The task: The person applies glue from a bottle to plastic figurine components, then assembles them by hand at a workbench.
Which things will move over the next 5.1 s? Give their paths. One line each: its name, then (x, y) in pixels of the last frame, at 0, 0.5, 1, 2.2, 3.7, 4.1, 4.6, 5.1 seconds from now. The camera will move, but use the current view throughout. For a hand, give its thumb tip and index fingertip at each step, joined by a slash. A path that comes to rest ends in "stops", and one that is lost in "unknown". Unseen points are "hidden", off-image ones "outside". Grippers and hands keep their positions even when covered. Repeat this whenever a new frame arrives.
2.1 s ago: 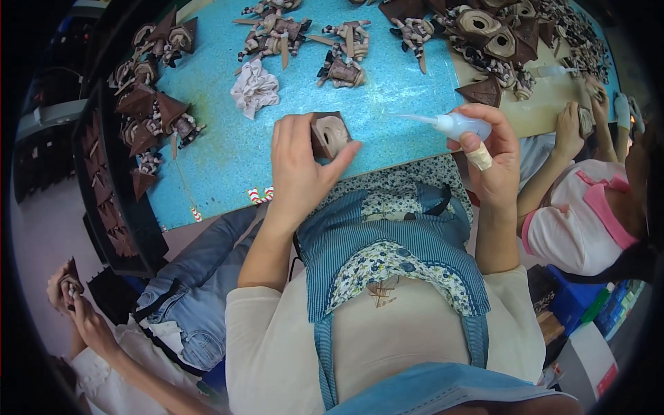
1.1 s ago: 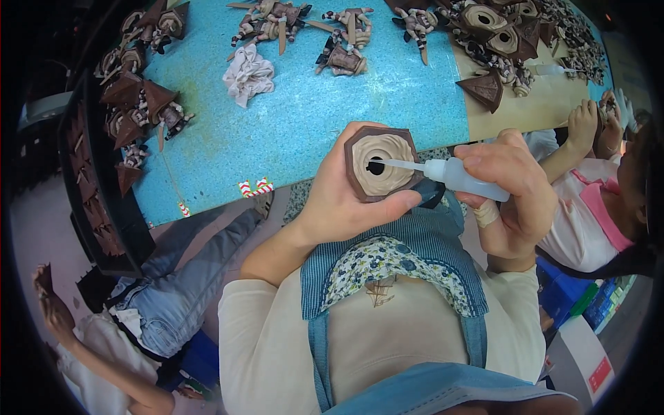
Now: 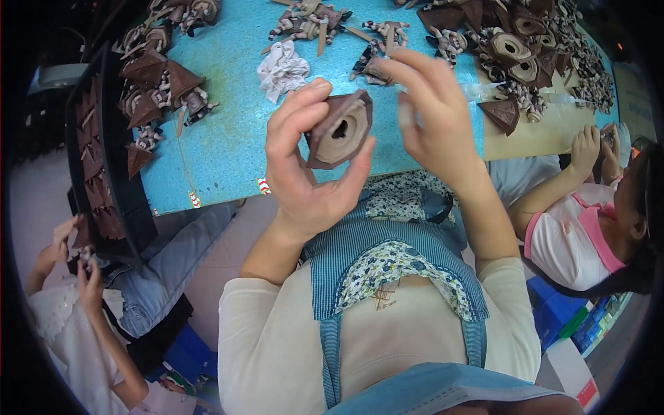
translucent glue bottle: (470, 92) (470, 92) (470, 92) (470, 92) (490, 179) (481, 201) (484, 189) (464, 94)
brown pyramid base: (339, 130) (308, 148) (381, 155) (418, 206) (179, 44) stops
brown pyramid base: hidden hidden hidden hidden (397, 169) (402, 182) (401, 178) (355, 135)
small warrior figurine: (371, 68) (380, 67) (469, 157) (440, 209) hidden hidden hidden hidden
left hand: (369, 145)/(315, 107) (369, 147)/(266, 144) (405, 197)/(379, 117) (404, 239)/(444, 204) (414, 209)/(408, 135) (424, 231)/(421, 156) (427, 224)/(416, 156) (379, 171)/(356, 98)
right hand: (409, 96)/(394, 64) (385, 82)/(377, 62) (466, 171)/(465, 140) (452, 197)/(425, 183) (478, 193)/(493, 163) (470, 220)/(486, 186) (476, 200)/(489, 173) (457, 104)/(463, 82)

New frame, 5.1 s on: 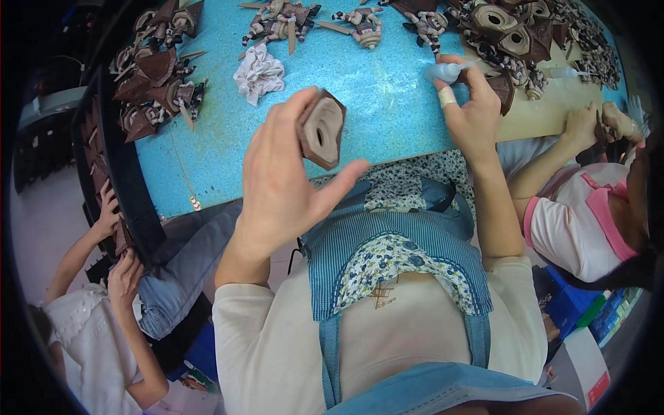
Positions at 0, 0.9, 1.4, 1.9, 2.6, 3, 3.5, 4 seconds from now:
brown pyramid base: (322, 130) (232, 140) (258, 147) (327, 135) (369, 156) (378, 154) (375, 161) (151, 121)
small warrior figurine: (363, 26) (382, 56) (380, 121) (436, 114) (394, 153) (404, 153) (404, 154) (174, 94)
left hand: (355, 163)/(315, 93) (306, 109)/(202, 137) (345, 110)/(219, 143) (371, 166)/(337, 102) (413, 159)/(374, 117) (410, 152)/(384, 116) (401, 197)/(399, 126) (201, 96)/(240, 51)
right hand: (442, 84)/(445, 61) (363, 74)/(371, 33) (387, 143)/(372, 119) (441, 127)/(436, 67) (406, 180)/(399, 159) (413, 187)/(400, 173) (421, 176)/(375, 140) (475, 111)/(517, 76)

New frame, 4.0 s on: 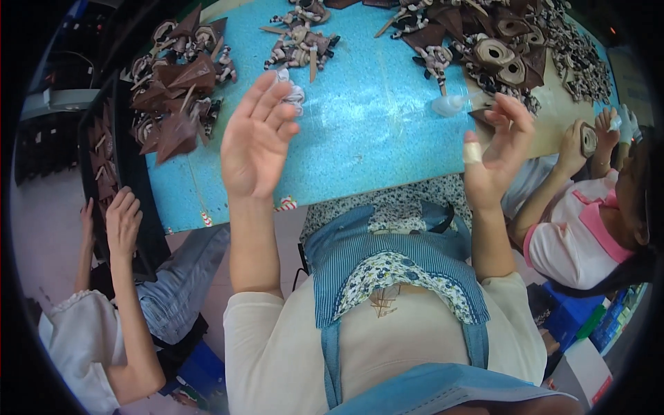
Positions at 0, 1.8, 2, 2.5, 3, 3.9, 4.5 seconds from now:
translucent glue bottle: (449, 105) (452, 194) (451, 194) (426, 133) (405, 134) stops
brown pyramid base: hidden (381, 176) (379, 177) (350, 148) (319, 111) (314, 169) (397, 185)
small warrior figurine: (436, 60) (436, 60) (436, 60) (436, 60) (432, 61) (487, 123) (437, 184)
left hand: (229, 117)/(262, 77) (422, 209)/(385, 139) (421, 210)/(383, 142) (379, 187)/(336, 113) (353, 127)/(279, 94) (386, 128)/(284, 177) (428, 207)/(402, 145)
right hand: (471, 137)/(509, 105) (452, 201)/(457, 176) (450, 200)/(457, 176) (421, 149)/(422, 121) (420, 76)/(435, 49) (501, 136)/(493, 97) (427, 205)/(436, 177)

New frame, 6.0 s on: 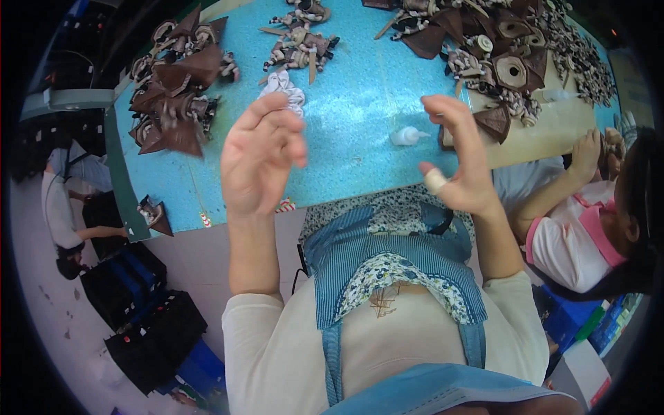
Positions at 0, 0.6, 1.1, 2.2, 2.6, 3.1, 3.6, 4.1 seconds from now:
translucent glue bottle: (407, 136) (529, 128) (497, 149) (475, 151) (448, 104) stops
brown pyramid base: (447, 136) (460, 126) (395, 158) (370, 175) (304, 136) (268, 135) (313, 143) (400, 200)
small warrior figurine: (312, 50) (312, 50) (312, 50) (312, 50) (312, 50) (323, 44) (412, 126) (428, 204)
left hand: (251, 134)/(280, 91) (438, 139)/(442, 122) (403, 166)/(391, 132) (414, 214)/(370, 147) (340, 170)/(292, 108) (318, 134)/(238, 132) (357, 183)/(293, 118) (412, 243)/(413, 180)
right hand: (431, 166)/(433, 102) (513, 132)/(526, 94) (486, 165)/(495, 126) (460, 171)/(474, 129) (444, 111)/(459, 84) (320, 51)/(342, 23) (396, 143)/(410, 111) (437, 221)/(438, 207)

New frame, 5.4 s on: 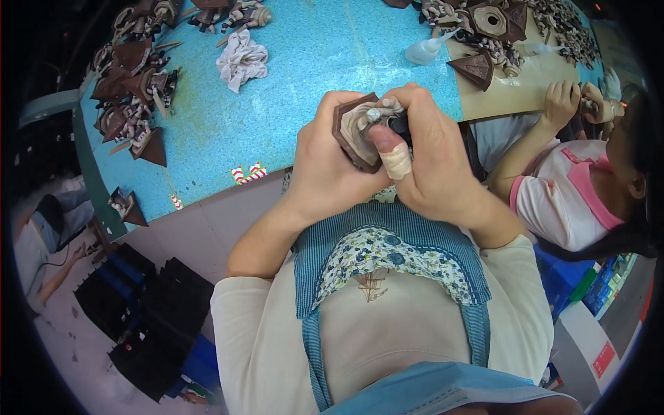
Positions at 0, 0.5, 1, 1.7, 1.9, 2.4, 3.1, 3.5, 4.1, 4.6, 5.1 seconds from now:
translucent glue bottle: (423, 51) (423, 51) (423, 51) (437, 97) (448, 115) (474, 144) (462, 116) (464, 143) (453, 150) (441, 65) (436, 56)
brown pyramid base: (360, 132) (347, 148) (150, 138) hidden hidden hidden hidden hidden hidden hidden hidden
brown pyramid base: (474, 70) (474, 70) (474, 70) (474, 70) (474, 70) (479, 70) (380, 125) (375, 138) (370, 138) (334, 109) (235, 77)
small warrior figurine: (388, 117) (367, 142) (161, 108) hidden hidden hidden hidden hidden hidden hidden hidden
assembled figurine on brown base: (211, 8) (211, 8) outside (179, 19) stops
left hand: (401, 161)/(367, 101) (374, 178)/(364, 116) (245, 10)/outside (340, 11)/(339, 3) (427, 75)/(429, 61) (466, 89)/(481, 68) (399, 159)/(371, 89) (405, 182)/(378, 104) (401, 180)/(377, 108) (358, 146)/(326, 74) (257, 96)/(222, 60)
right hand: (369, 142)/(377, 111) (370, 144)/(353, 110) (425, 72)/(457, 40) (421, 108)/(436, 88) (431, 124)/(449, 105) (453, 148)/(474, 132) (445, 132)/(451, 101) (453, 160)/(465, 126) (448, 163)/(456, 132) (436, 75)/(439, 48) (357, 44)/(348, 12)

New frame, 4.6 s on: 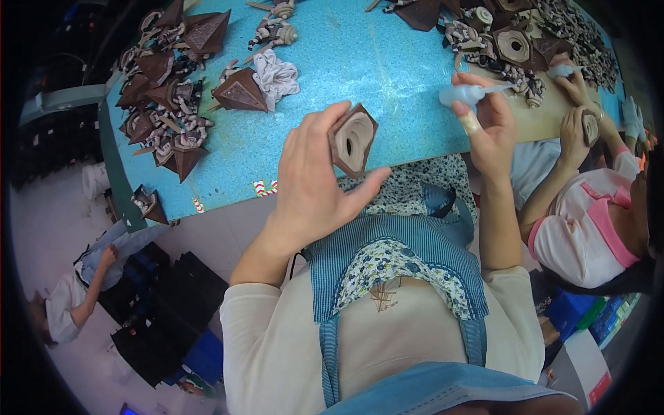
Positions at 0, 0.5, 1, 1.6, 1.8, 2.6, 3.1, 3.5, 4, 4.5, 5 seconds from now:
translucent glue bottle: (461, 95) (456, 86) (451, 76) (451, 76) (451, 76) (451, 76) (451, 76) (451, 76) (451, 76) (451, 76) (485, 106)
brown pyramid base: (353, 140) (257, 101) (245, 133) (292, 158) (298, 161) (413, 176) (414, 196) (408, 190) (400, 184) (169, 106) hidden
brown pyramid base: (419, 15) (419, 15) (419, 15) (419, 15) (419, 15) (419, 15) (419, 15) (419, 15) (419, 15) (419, 15) (409, 54)
small warrior figurine: (274, 32) (274, 32) (310, 53) (397, 131) (403, 136) (446, 185) (439, 209) (434, 183) hidden hidden hidden
left hand: (375, 173)/(347, 105) (280, 121)/(248, 80) (298, 145)/(223, 106) (368, 133)/(268, 153) (375, 143)/(268, 148) (435, 206)/(422, 142) (438, 227)/(433, 161) (428, 229)/(434, 168) (425, 208)/(422, 150) (340, 80)/(337, 49) (392, 39)/(385, 38)
right hand: (455, 105)/(460, 77) (379, 72)/(370, 42) (319, 65)/(296, 40) (396, 146)/(400, 118) (401, 150)/(407, 114) (446, 198)/(447, 177) (430, 216)/(437, 200) (419, 202)/(425, 164) (411, 160)/(426, 151) (449, 96)/(468, 71) (474, 109)/(478, 90)

